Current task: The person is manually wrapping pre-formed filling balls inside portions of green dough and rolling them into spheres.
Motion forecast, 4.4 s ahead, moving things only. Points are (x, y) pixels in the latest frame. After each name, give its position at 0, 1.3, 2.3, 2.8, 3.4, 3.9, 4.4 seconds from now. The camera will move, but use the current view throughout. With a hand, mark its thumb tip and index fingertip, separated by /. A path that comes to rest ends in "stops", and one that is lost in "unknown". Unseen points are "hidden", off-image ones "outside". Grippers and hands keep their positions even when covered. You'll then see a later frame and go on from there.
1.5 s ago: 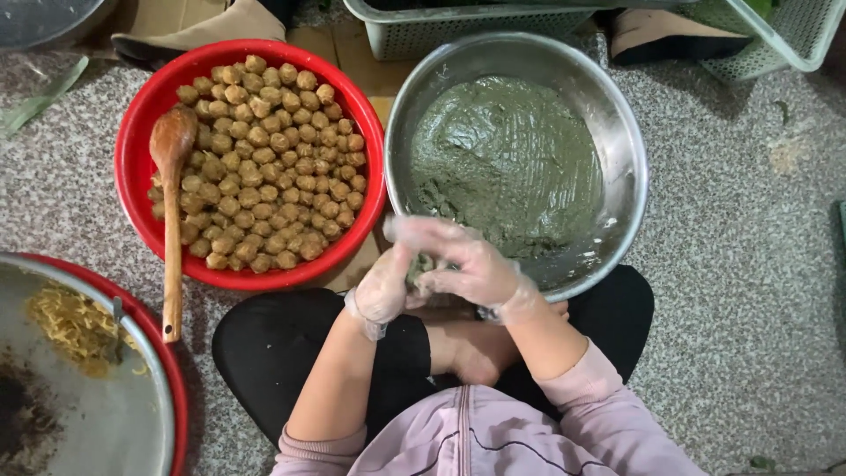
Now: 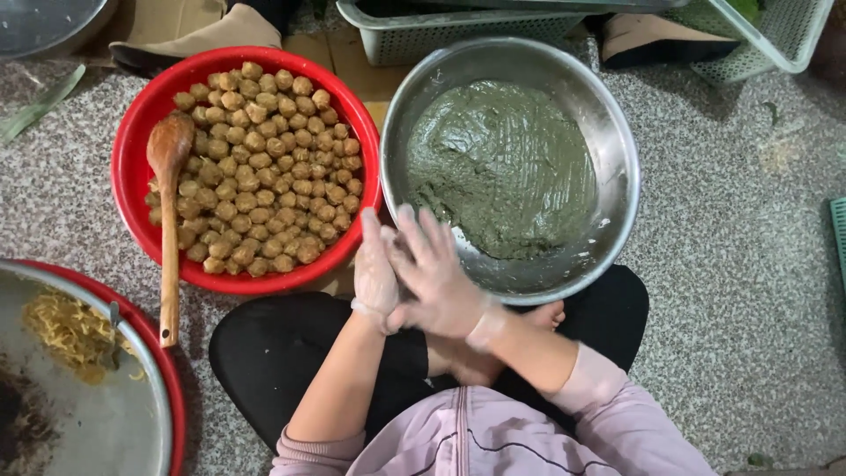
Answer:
green dough ball: hidden hidden (481, 224) (470, 234) (409, 226) (425, 233) (424, 242)
left hand: (370, 214)/(402, 240) (380, 236)/(406, 211) (356, 211)/(394, 203) (392, 216)/(422, 216) (403, 228)/(405, 203) (429, 243)/(425, 208) (428, 250)/(431, 221)
right hand: (391, 315)/(380, 238) (358, 289)/(342, 249) (498, 197)/(470, 207) (494, 196)/(461, 218) (443, 220)/(435, 210) (443, 245)/(435, 235) (464, 235)/(458, 214)

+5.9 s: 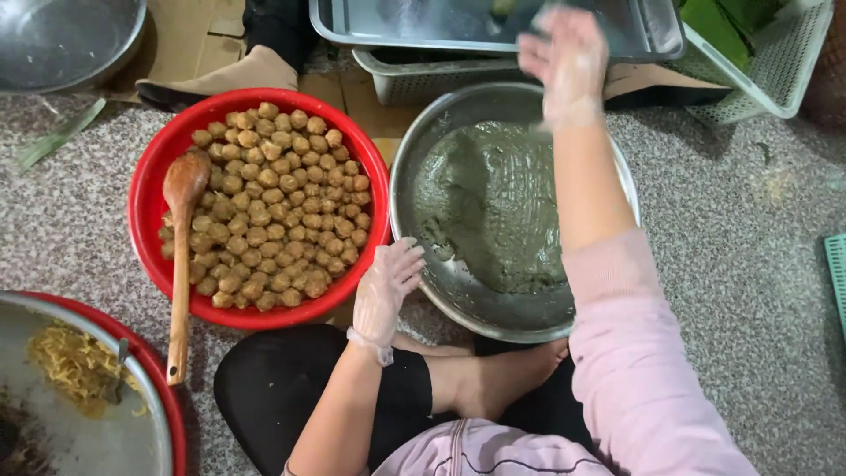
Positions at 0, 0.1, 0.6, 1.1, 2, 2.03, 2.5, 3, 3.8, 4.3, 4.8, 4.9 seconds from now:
green dough ball: hidden hidden hidden (479, 234) (426, 284) (429, 282) hidden hidden (316, 247) (256, 252) (326, 251) (340, 255)
left hand: (382, 251)/(411, 242) (384, 248)/(407, 238) (385, 249)/(406, 240) (418, 253)/(426, 248) (421, 265)/(432, 256) (424, 267)/(432, 251) (406, 282)/(442, 256) (455, 304)/(445, 276) (285, 253)/(307, 244) (253, 237)/(252, 239) (329, 242)/(328, 236) (341, 245)/(351, 245)
right hand: (556, 41)/(549, 22) (532, 105)/(522, 105) (459, 246)/(454, 202) (461, 239)/(466, 224) (464, 266)/(468, 234) (461, 267)/(470, 223) (363, 318)/(373, 220) (406, 293)/(427, 200) (303, 266)/(302, 220) (308, 294)/(318, 273) (356, 264)/(363, 228) (361, 275)/(371, 237)

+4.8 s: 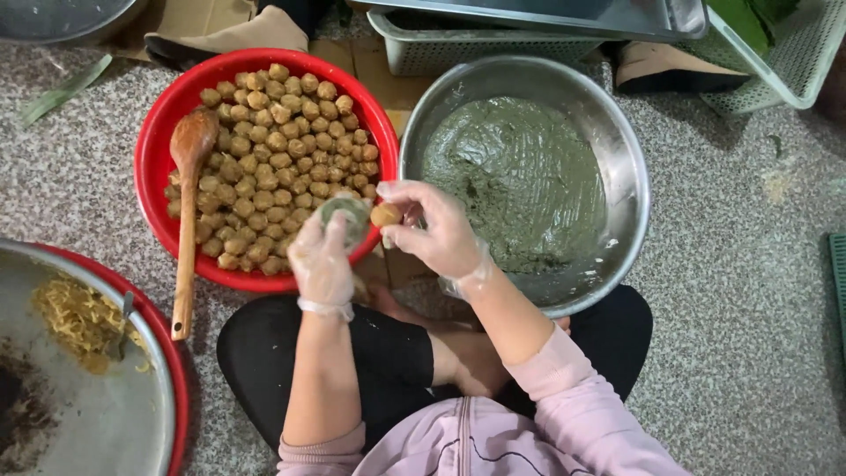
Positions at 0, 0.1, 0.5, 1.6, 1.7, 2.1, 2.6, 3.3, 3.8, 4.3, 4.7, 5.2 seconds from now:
green dough ball: (344, 218) (357, 223) (387, 232) (411, 241) (418, 243) (416, 248) (411, 246) (413, 250) (413, 243) (421, 243) (432, 252) (422, 255)
yellow-brown filling ball: (386, 214) (389, 222) (429, 226) (415, 239) (420, 239) hidden hidden hidden hidden hidden hidden hidden
left hand: (347, 209)/(346, 204) (360, 213)/(368, 214) (405, 231)/(395, 220) (433, 265)/(424, 208) (423, 274)/(415, 213) (416, 264)/(408, 225) (397, 246)/(403, 228) (413, 248)/(418, 232) (413, 252)/(407, 212) (395, 232)/(426, 244) (414, 239)/(441, 243) (420, 256)/(429, 241)
right hand: (373, 233)/(382, 196) (378, 244)/(390, 206) (420, 244)/(436, 215) (419, 245)/(409, 217) (431, 244)/(419, 223) (419, 272)/(417, 224) (416, 267)/(415, 231) (423, 266)/(420, 242) (433, 258)/(443, 245) (452, 241)/(446, 238) (428, 265)/(439, 239) (428, 272)/(431, 245)

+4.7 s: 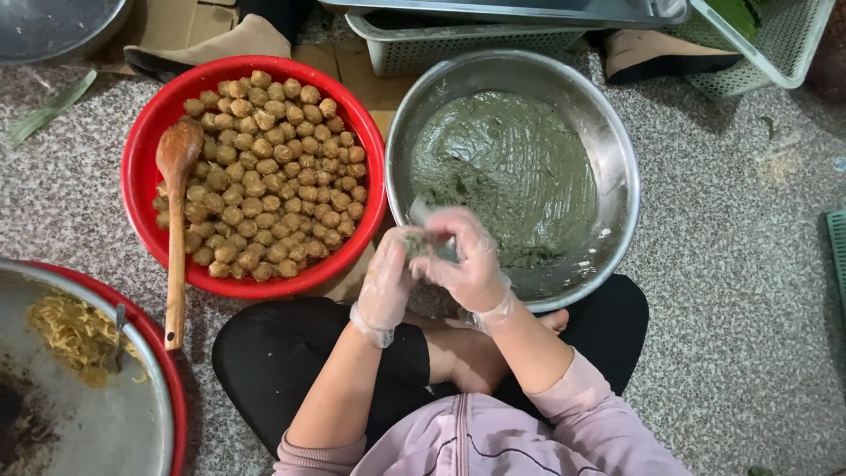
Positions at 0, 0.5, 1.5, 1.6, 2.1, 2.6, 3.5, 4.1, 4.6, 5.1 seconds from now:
green dough ball: (414, 247) (403, 251) (417, 253) (421, 254) (427, 249) (430, 259) (401, 259) hidden hidden hidden
left hand: (394, 236)/(423, 238) (402, 252)/(411, 237) (415, 253)/(429, 239) (421, 255)/(433, 236) (406, 251)/(425, 238) (410, 254)/(415, 240) (388, 235)/(426, 223) (413, 247)/(417, 212) (433, 253)/(439, 231) (374, 230)/(401, 212)
right hand: (410, 261)/(420, 234) (408, 267)/(409, 241) (410, 273)/(410, 232) (417, 271)/(417, 242) (427, 270)/(421, 242) (417, 268)/(420, 249) (395, 269)/(401, 249) (388, 234)/(398, 182) (348, 309)/(319, 270) (370, 290)/(359, 247)

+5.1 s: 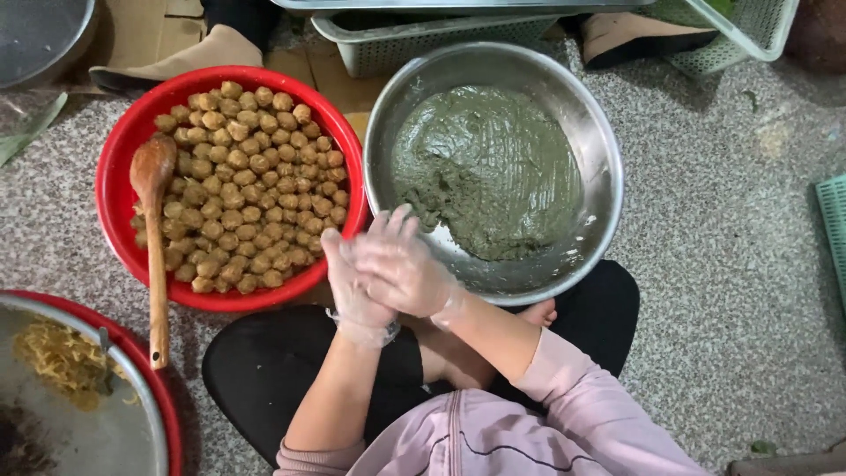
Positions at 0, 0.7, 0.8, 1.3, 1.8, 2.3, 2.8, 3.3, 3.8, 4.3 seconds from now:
green dough ball: hidden (384, 262) (383, 263) (376, 266) (376, 266) (387, 263) (398, 250) (409, 253) (407, 255) (396, 248)
left hand: (353, 231)/(381, 211) (347, 225)/(382, 220) (358, 219)/(380, 221) (355, 227)/(383, 224) (368, 224)/(384, 203) (360, 217)/(395, 191) (391, 235)/(399, 224) (393, 240)/(412, 227) (396, 251)/(394, 237) (399, 259)/(386, 239)
right hand: (354, 292)/(340, 250) (389, 263)/(375, 232) (375, 273)/(359, 243) (373, 282)/(365, 246) (385, 289)/(395, 229) (375, 281)/(380, 231) (391, 273)/(391, 224) (409, 271)/(406, 236) (399, 272)/(403, 236) (406, 261)/(404, 242)

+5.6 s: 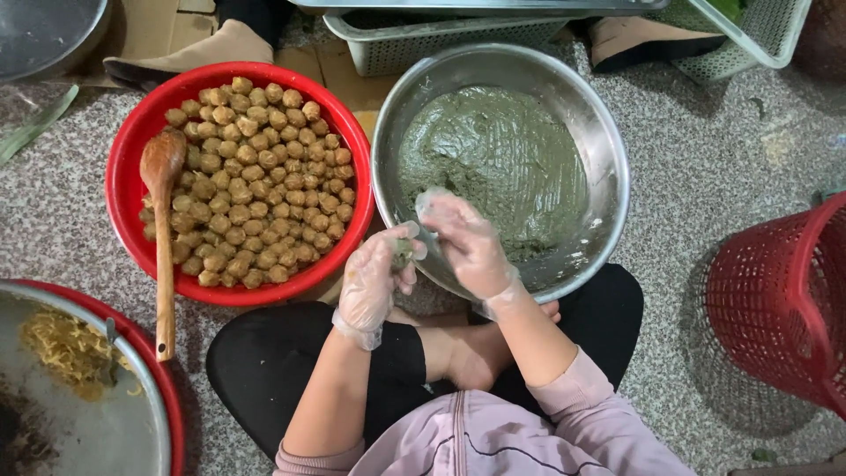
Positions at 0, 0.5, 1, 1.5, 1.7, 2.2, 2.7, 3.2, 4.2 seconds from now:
green dough ball: (402, 251) (410, 258) (404, 261) (399, 264) (396, 265) (390, 268) (391, 261) hidden hidden
left hand: (391, 241)/(409, 231) (402, 241)/(410, 228) (398, 236)/(408, 236) (406, 236)/(418, 222) (386, 220)/(407, 227) (381, 231)/(396, 230) (385, 229)/(403, 218) (337, 239)/(379, 209) (364, 220)/(381, 224)
right hand: (435, 231)/(416, 217) (419, 257)/(413, 253) (426, 249)/(394, 250) (388, 251)/(392, 185) (380, 230)/(384, 189) (386, 274)/(382, 253) (391, 261)/(398, 219) (362, 267)/(348, 240) (382, 282)/(371, 243)

